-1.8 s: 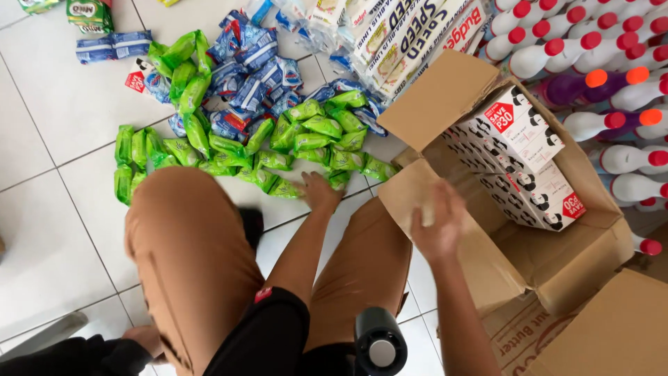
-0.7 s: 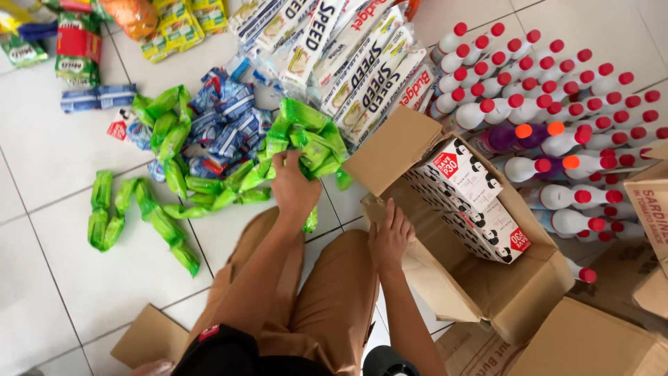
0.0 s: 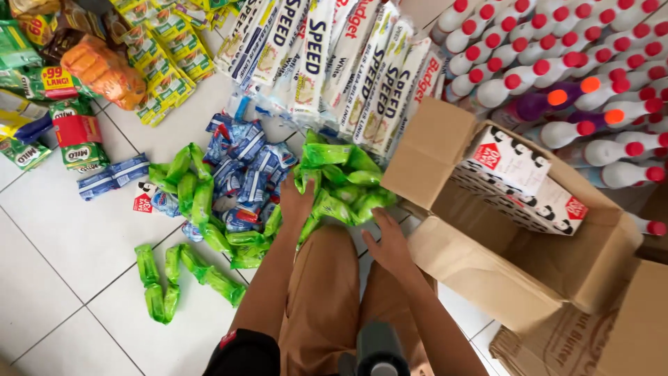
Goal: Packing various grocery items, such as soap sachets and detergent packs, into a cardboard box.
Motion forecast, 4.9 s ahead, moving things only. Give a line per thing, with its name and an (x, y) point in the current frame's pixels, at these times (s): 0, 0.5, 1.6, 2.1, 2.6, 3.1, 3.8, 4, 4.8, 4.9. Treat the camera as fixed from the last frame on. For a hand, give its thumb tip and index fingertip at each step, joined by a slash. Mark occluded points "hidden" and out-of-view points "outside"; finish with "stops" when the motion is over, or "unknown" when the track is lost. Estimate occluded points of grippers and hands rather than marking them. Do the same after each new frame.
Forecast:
strip of green sachets: (336, 183) (323, 193) (320, 186) (326, 182) stops
white Speed detergent bar: (390, 91) (390, 91) (390, 91) (390, 91) (395, 97) (372, 181) (447, 248) (477, 264) (480, 233) (474, 234)
left hand: (316, 181)/(296, 170) (329, 170)/(323, 148) (349, 169)/(342, 149) (376, 161)/(373, 156) (384, 127)/(370, 118) (371, 134)/(362, 116) (418, 239)/(417, 178) (437, 266)/(474, 235) (464, 226)/(465, 222) (459, 228)/(460, 223)
right hand: (364, 232)/(374, 209) (343, 182)/(363, 160) (359, 177)/(386, 165) (381, 158)/(397, 160) (372, 152)/(381, 145) (384, 235)/(385, 220) (473, 295)/(496, 268) (505, 313)/(527, 284) (508, 260)/(511, 241) (500, 257)/(498, 245)

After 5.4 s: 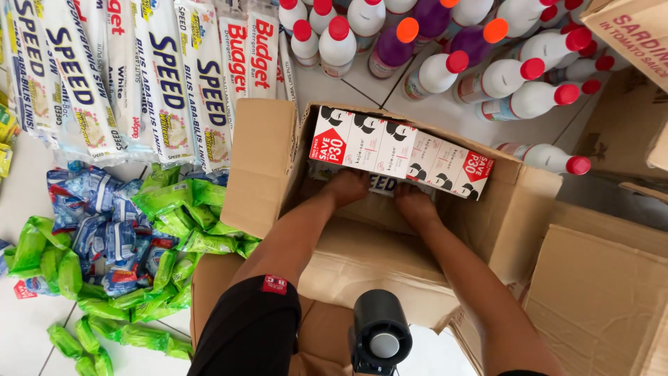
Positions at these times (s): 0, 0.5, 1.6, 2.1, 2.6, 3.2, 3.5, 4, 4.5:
white Speed detergent bar: (210, 92) (210, 92) (216, 85) (222, 85) (170, 110) (199, 161) (235, 193) (358, 225) (379, 196)
left hand: (359, 186)/(361, 177) (370, 212)/(363, 191) (220, 143)/(230, 144) (235, 153)/(249, 164) (152, 92)/(153, 64) (178, 151)/(188, 137) (198, 190)/(205, 176) (317, 233)/(330, 207) (358, 188)/(360, 183)
right hand: (404, 197)/(404, 191) (390, 204)/(389, 204) (217, 101)/(228, 97) (212, 102)/(241, 91) (188, 120)/(210, 115) (204, 188)/(218, 148) (254, 220)/(256, 181) (377, 252)/(379, 216) (392, 215)/(392, 193)

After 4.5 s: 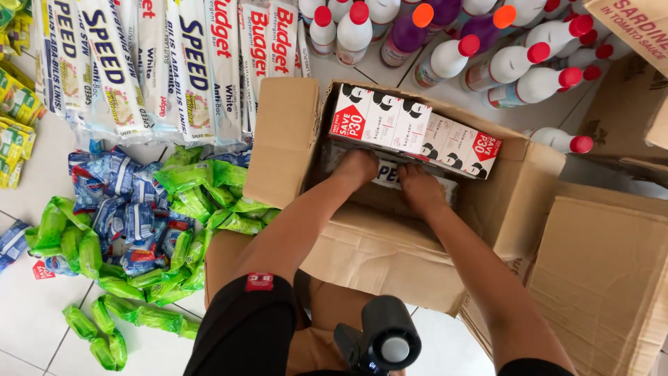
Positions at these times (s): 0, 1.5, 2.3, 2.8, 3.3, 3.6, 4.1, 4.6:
white Speed detergent bar: (387, 174) (338, 162) stops
white Speed detergent bar: (193, 61) (193, 61) (178, 65) (165, 82) (170, 98) (155, 124) (111, 200) (277, 184)
left hand: (365, 166)/(367, 161) (303, 169)/(304, 157) (150, 70)/(131, 44) (141, 93)/(120, 74) (142, 72)/(148, 73) (110, 99)/(123, 91) (25, 178)/(48, 158) (237, 196)/(243, 174)
right hand: (401, 192)/(401, 169) (339, 172)/(340, 164) (172, 128)/(180, 122) (169, 128)/(180, 112) (157, 134)/(169, 107) (135, 158)/(153, 120) (94, 259)/(110, 202) (307, 234)/(306, 188)

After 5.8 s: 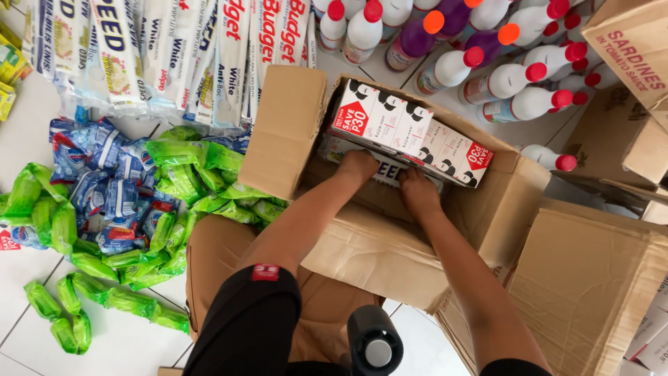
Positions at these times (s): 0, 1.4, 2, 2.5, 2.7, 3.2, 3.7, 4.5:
white Budget detergent bar: (231, 50) (235, 48) (248, 60) (234, 60) (224, 76) (218, 104) (325, 175) (380, 182)
left hand: (367, 165)/(366, 164) (226, 83)/(232, 74) (246, 89)/(258, 87) (244, 79)/(255, 78) (237, 88)/(242, 89) (222, 129)/(236, 117) (331, 187)/(335, 178) (376, 183)/(377, 173)
right hand: (404, 188)/(404, 178) (230, 121)/(239, 113) (221, 121)/(238, 117) (203, 123)/(228, 122) (202, 135)/(231, 130) (240, 158)/(260, 123) (353, 216)/(367, 180) (399, 198)/(398, 184)

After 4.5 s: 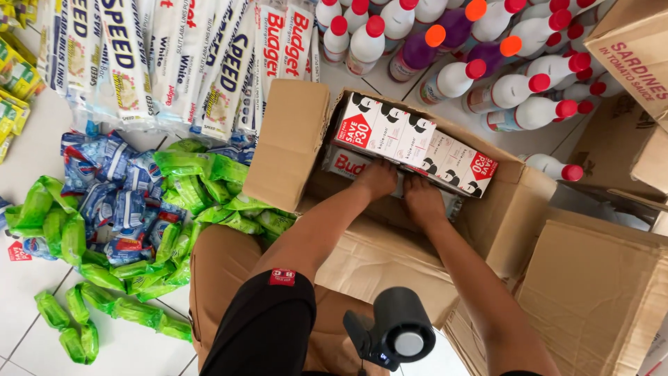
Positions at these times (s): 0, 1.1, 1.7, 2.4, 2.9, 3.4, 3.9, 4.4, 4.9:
white Budget detergent bar: (391, 181) (408, 173) stops
white Budget detergent bar: (167, 44) (167, 44) (167, 44) (174, 28) (186, 45) (230, 111) (373, 197) (410, 195) (399, 199)
left hand: (387, 181)/(388, 172) (326, 167)/(328, 152) (201, 89)/(174, 72) (204, 83)/(173, 63) (210, 118)/(178, 89) (201, 152)/(189, 107) (330, 202)/(348, 172) (379, 185)/(392, 177) (383, 190)/(384, 186)
right hand: (410, 196)/(409, 183) (364, 193)/(376, 183) (224, 104)/(221, 86) (203, 45)/(167, 34) (220, 55)/(198, 50) (273, 128)/(243, 88) (407, 219)/(404, 178) (426, 218)/(432, 199) (412, 212)/(415, 203)

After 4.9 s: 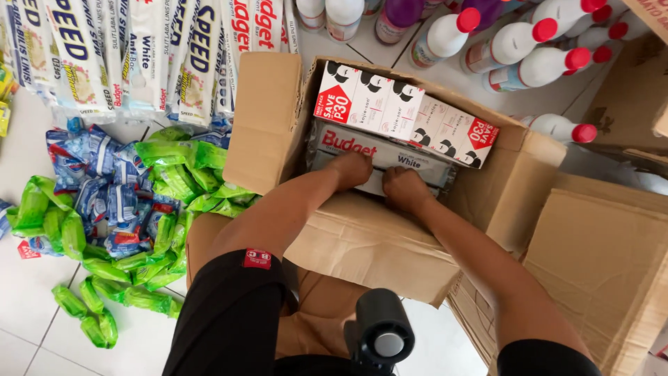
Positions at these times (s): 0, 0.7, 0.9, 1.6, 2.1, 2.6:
white Budget detergent bar: (144, 44) (144, 44) (144, 44) (144, 44) (162, 15) (170, 12)
left hand: (358, 172)/(359, 168) (350, 180)/(351, 180) (345, 182)/(347, 177) (196, 113)/(171, 102) (186, 78)/(134, 57) (185, 91)/(142, 69)
right hand: (389, 194)/(393, 184) (393, 187)/(394, 187) (383, 193)/(389, 189) (233, 118)/(233, 100) (181, 31)/(156, 10) (160, 9)/outside

